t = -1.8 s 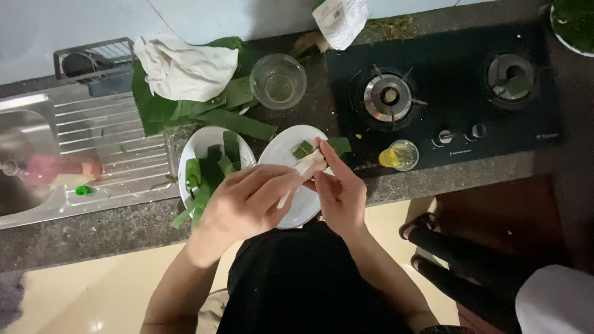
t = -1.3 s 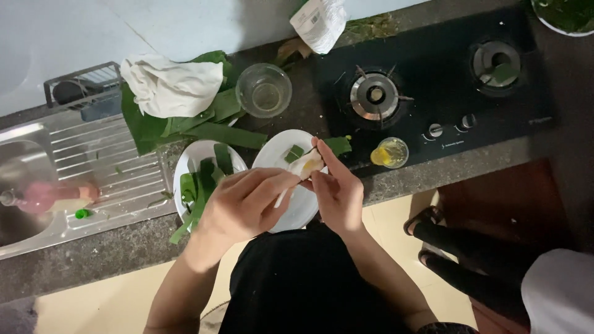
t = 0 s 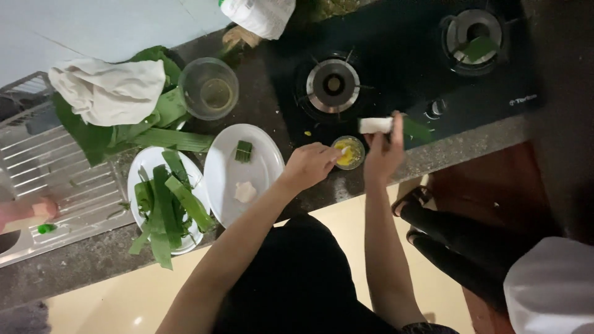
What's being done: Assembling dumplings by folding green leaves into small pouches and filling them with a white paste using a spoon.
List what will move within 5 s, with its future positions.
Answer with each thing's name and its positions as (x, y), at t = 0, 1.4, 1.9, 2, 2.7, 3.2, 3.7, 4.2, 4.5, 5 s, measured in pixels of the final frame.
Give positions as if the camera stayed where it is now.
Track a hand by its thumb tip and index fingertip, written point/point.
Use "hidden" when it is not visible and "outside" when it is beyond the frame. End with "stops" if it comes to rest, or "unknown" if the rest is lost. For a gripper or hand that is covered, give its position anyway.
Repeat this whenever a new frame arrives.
white plastic spoon: (338, 154) (310, 140) (291, 143) (279, 148) (204, 174) (146, 205) (119, 223) (111, 224) (114, 221) (108, 229)
green leaf strip with white dough: (381, 125) (377, 126) (333, 129) (319, 132) (268, 142) (230, 169) (198, 194) (197, 198) (197, 200) (195, 194)
left hand: (334, 156)/(335, 154) (286, 137)/(294, 135) (263, 168)/(273, 159) (254, 179)/(268, 169) (177, 205)/(182, 208) (99, 222)/(110, 219) (82, 236)/(97, 234) (75, 234)/(91, 233) (78, 230)/(91, 227) (71, 238)/(87, 233)
right hand: (384, 132)/(400, 115) (381, 133)/(397, 117) (340, 140)/(362, 118) (325, 144)/(344, 121) (275, 155)/(278, 119) (236, 178)/(239, 139) (206, 201)/(203, 160) (204, 207)/(201, 168) (205, 208)/(201, 169) (205, 202)/(203, 160)

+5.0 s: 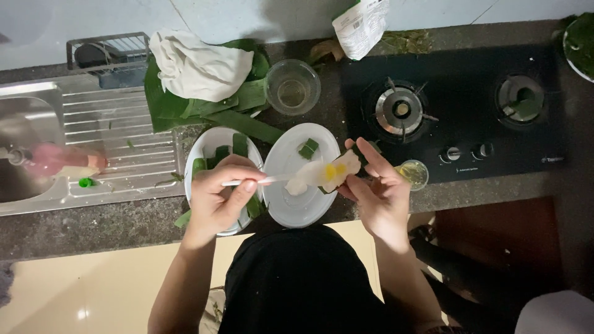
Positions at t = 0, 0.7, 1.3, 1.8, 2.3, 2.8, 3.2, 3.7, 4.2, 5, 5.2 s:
white plastic spoon: (288, 178) (314, 177) (291, 190) (286, 187) (276, 176) (276, 165) (267, 149) (284, 168) (271, 166) (372, 163) (407, 170)
green leaf strip with white dough: (343, 168) (351, 158) (352, 164) (339, 171) (326, 166) (321, 172) (316, 171) (313, 179) (317, 178) (438, 190) (469, 211)
left hand: (256, 178)/(267, 177) (277, 197)/(287, 201) (255, 211)/(264, 215) (250, 190)/(260, 189) (241, 178)/(251, 177) (245, 164)/(253, 163) (234, 153)/(241, 149) (246, 173)/(257, 172) (229, 174)/(240, 170) (350, 161)/(358, 156) (394, 164)/(401, 162)
right hand: (350, 177)/(361, 140) (357, 168)/(367, 132) (363, 172)/(370, 130) (346, 180)/(361, 144) (334, 172)/(344, 134) (336, 177)/(345, 137) (329, 175)/(339, 130) (327, 181)/(338, 128) (329, 182)/(345, 128) (445, 200)/(475, 174) (480, 224)/(504, 203)

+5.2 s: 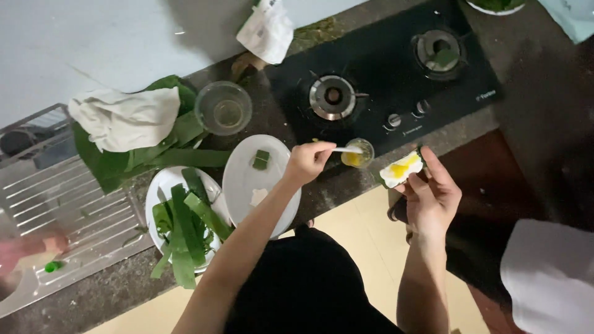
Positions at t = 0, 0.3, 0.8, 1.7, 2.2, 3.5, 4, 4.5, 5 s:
green leaf strip with white dough: (402, 169) (398, 173) (310, 170) (204, 193) (213, 193) (193, 211) (197, 203) (195, 200) (196, 198)
left hand: (331, 148)/(336, 144) (341, 152)/(348, 144) (288, 182)/(284, 174) (179, 234)/(189, 235) (182, 242)/(190, 243) (164, 210)/(169, 215) (180, 205)/(181, 212) (181, 203)/(181, 212) (182, 207)/(175, 210)
right hand: (415, 177)/(426, 151) (421, 182)/(422, 157) (342, 160)/(324, 137) (236, 192)/(217, 170) (247, 174)/(233, 159) (218, 239)/(196, 214) (215, 234)/(199, 189) (211, 223)/(199, 178) (213, 220)/(207, 174)

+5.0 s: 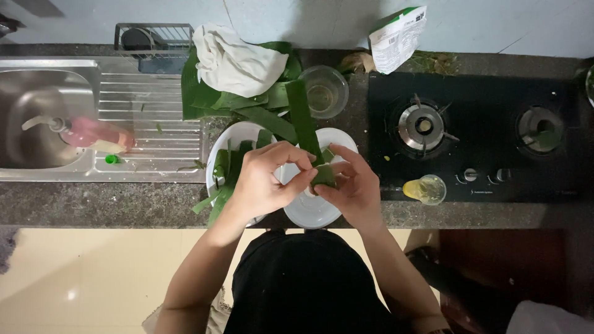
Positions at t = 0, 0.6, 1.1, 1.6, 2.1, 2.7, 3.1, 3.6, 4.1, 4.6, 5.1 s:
green leaf strip with white dough: (318, 165) (323, 161) (317, 171) (316, 168) (316, 159) (327, 181) (325, 184) (320, 177) (316, 178) (320, 190) (320, 193)
left hand: (311, 168)/(310, 168) (309, 163)/(306, 140) (321, 174)/(326, 142) (318, 150)/(323, 140) (308, 139)/(265, 89) (319, 161)/(328, 165) (308, 169)/(324, 171) (315, 171)/(318, 157) (305, 167)/(306, 162) (309, 191)/(310, 179) (306, 189)/(309, 187)
right hand: (313, 191)/(330, 148) (316, 187)/(337, 148) (321, 199)/(339, 146) (318, 173)/(326, 145) (319, 177)/(332, 142) (333, 169)/(337, 141) (329, 176)/(340, 143) (328, 184)/(339, 146) (320, 195)/(346, 149) (335, 201)/(358, 166) (339, 196)/(348, 171)

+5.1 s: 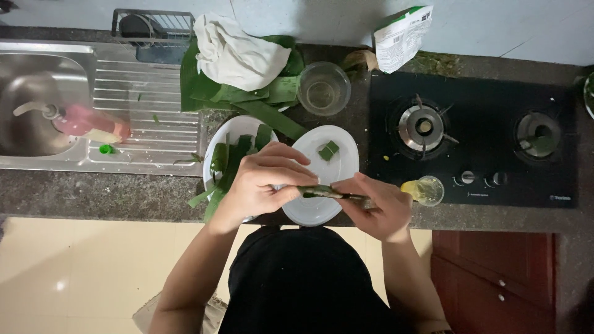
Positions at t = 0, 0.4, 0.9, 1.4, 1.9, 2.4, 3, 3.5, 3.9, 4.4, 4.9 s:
green leaf strip with white dough: (323, 191) (330, 173) (340, 180) (340, 176) (337, 174) (338, 172) (326, 186) (321, 194) (321, 193) (311, 190) (310, 199)
left hand: (310, 186)/(312, 185) (313, 183)/(319, 189) (330, 200)/(330, 205) (331, 198)/(332, 202) (332, 197)/(332, 199) (333, 187)/(336, 190) (330, 187)/(335, 187) (324, 193)/(332, 188) (325, 186)/(331, 182) (313, 178)/(321, 183) (320, 191)/(324, 197)
right hand: (342, 195)/(353, 169) (353, 169)/(374, 153) (356, 169)/(338, 161) (352, 178)/(346, 167) (346, 179)/(344, 151) (347, 178)/(353, 144) (343, 180)/(332, 164) (332, 187)/(327, 166) (333, 183)/(323, 176) (333, 179)/(327, 176) (340, 187)/(334, 196)

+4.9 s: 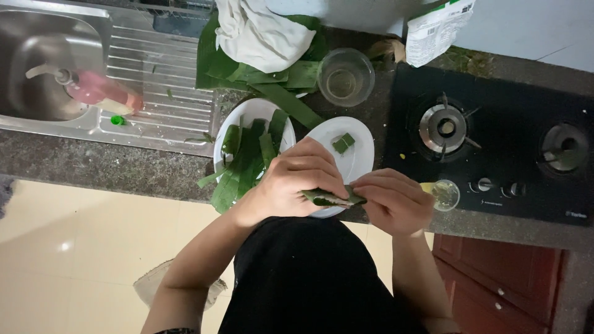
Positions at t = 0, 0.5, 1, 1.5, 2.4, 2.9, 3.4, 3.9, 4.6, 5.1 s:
green leaf strip with white dough: (332, 198) (334, 204) (330, 207) (328, 211) (326, 220) (316, 223) (325, 232) (334, 229) (338, 213) (356, 179)
left hand: (346, 191)/(350, 199) (350, 201)/(351, 206) (346, 204)/(348, 210) (347, 213)/(345, 214) (337, 230)/(332, 225) (326, 232)/(327, 231) (338, 247)/(337, 234) (349, 243)/(345, 234) (348, 220)/(351, 215) (295, 155)/(294, 139)
right hand: (363, 187)/(356, 196) (365, 194)/(358, 203) (365, 201)/(359, 207) (361, 211)/(355, 215) (333, 238)/(343, 206) (351, 234)/(321, 204) (355, 239)/(355, 226) (360, 221)/(362, 228) (362, 207)/(335, 204) (347, 185)/(354, 177)

